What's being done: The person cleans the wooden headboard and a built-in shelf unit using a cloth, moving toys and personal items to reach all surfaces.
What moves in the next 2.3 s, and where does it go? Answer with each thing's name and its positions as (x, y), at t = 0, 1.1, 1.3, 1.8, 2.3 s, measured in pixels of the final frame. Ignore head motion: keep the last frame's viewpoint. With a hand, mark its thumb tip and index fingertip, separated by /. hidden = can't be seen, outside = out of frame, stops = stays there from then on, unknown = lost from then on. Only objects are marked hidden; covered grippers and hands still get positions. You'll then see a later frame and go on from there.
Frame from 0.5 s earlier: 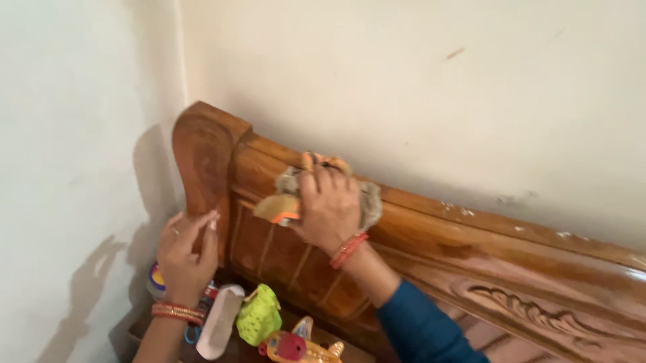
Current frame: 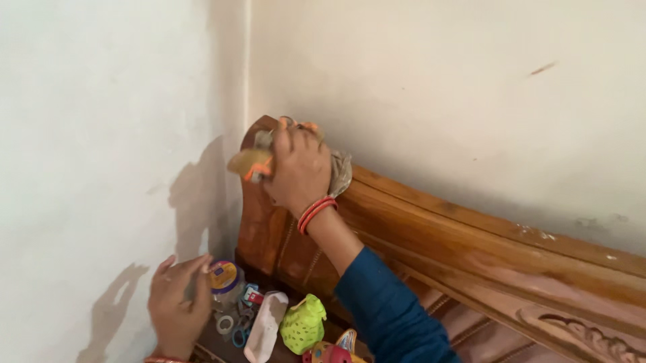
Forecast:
beige and orange cleaning cloth: (288, 157) (297, 165) (324, 186) (463, 236) outside
left hand: (203, 265)/(205, 257) (246, 263)/(250, 251) (276, 253)/(280, 244) (423, 222)/(426, 212) (453, 210)/(441, 195)
right hand: (258, 174)/(279, 127) (288, 176)/(282, 141) (314, 201)/(317, 158) (467, 255)/(477, 188) (625, 297)/outside

